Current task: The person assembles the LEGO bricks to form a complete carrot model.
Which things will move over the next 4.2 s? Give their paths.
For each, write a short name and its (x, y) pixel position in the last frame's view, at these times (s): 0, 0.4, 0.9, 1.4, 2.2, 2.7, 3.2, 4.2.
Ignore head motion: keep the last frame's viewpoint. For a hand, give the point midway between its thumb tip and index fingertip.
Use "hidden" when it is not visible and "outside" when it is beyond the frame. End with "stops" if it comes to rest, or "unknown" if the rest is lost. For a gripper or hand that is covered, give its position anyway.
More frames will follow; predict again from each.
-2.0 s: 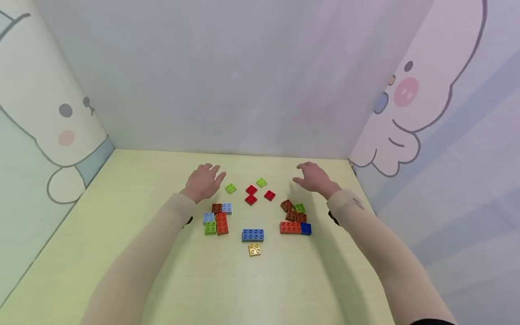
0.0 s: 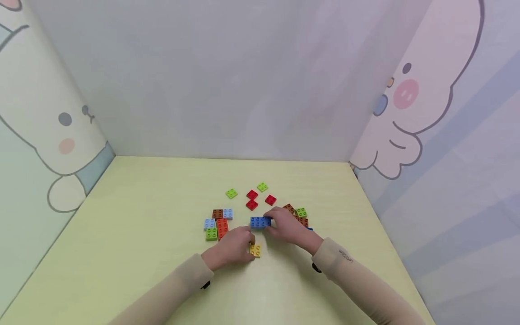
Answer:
square yellow brick: (254, 251) (252, 241) (256, 235) hidden hidden hidden hidden hidden
left hand: (254, 256) (251, 245) (254, 237) (256, 236) (256, 237) (257, 237) (256, 238) (258, 232)
right hand: (264, 226) (267, 226) (259, 233) (259, 232) (259, 233) (258, 234) (257, 234) (270, 231)

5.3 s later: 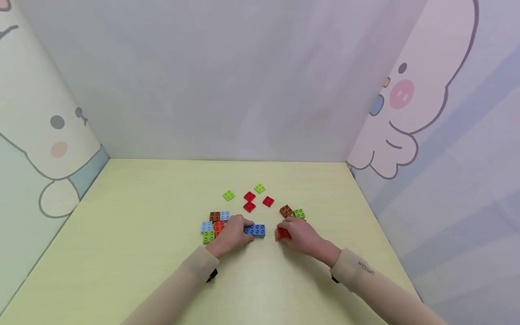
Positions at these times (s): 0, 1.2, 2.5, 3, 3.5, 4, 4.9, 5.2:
long orange brick: (284, 233) (265, 225) stops
long orange brick: (219, 227) (219, 227) (219, 227) (219, 227) (219, 227) (220, 230) (224, 237) (229, 233)
left hand: (254, 234) (255, 235) (256, 235) (256, 235) (256, 235) (239, 225) (222, 243) (229, 239)
right hand: (279, 238) (257, 229) (256, 230) (257, 231) (263, 230) stops

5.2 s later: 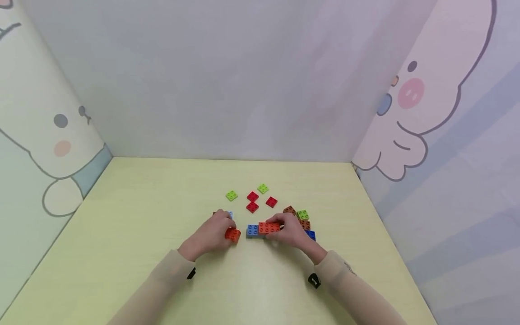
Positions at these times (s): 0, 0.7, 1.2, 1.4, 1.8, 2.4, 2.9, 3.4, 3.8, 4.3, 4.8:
long orange brick: (232, 234) (247, 227) (249, 227) stops
left hand: (232, 240) (249, 231) (252, 231) stops
right hand: (266, 232) (265, 232) (265, 232) (265, 232) (265, 232) (265, 232) (265, 232) (271, 228) (287, 215) (286, 214) (285, 210)

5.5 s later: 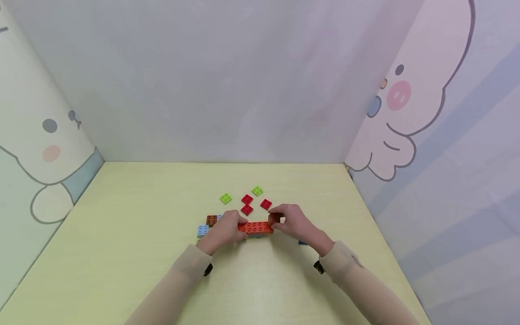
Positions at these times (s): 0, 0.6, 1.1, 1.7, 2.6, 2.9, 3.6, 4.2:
right hand: (270, 223) (265, 227) stops

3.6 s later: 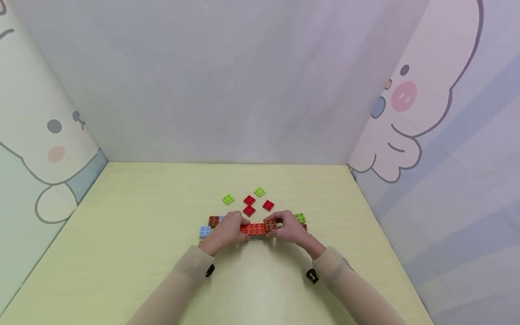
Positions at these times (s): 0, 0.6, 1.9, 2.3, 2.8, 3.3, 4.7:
square light blue brick: (205, 232) (205, 232) (207, 230) (209, 223) (228, 224) (233, 224) (237, 226)
left hand: (250, 235) (247, 233) (202, 236) (206, 227) (228, 229) (235, 228) (239, 231)

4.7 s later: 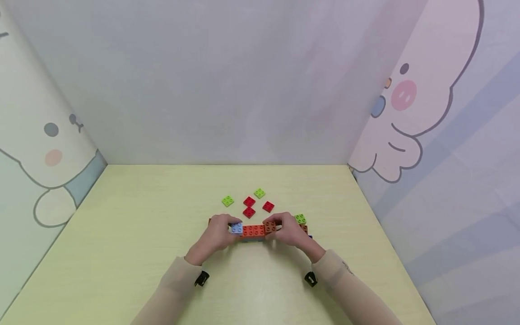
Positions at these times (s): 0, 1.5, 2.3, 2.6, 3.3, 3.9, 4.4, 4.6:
square brown brick: (214, 223) (214, 223) (214, 223) (214, 223) (209, 221) (237, 220) (247, 225) (248, 228)
left hand: (239, 233) (240, 234) (222, 225) (216, 226) (210, 226) (241, 225) (252, 231) (252, 233)

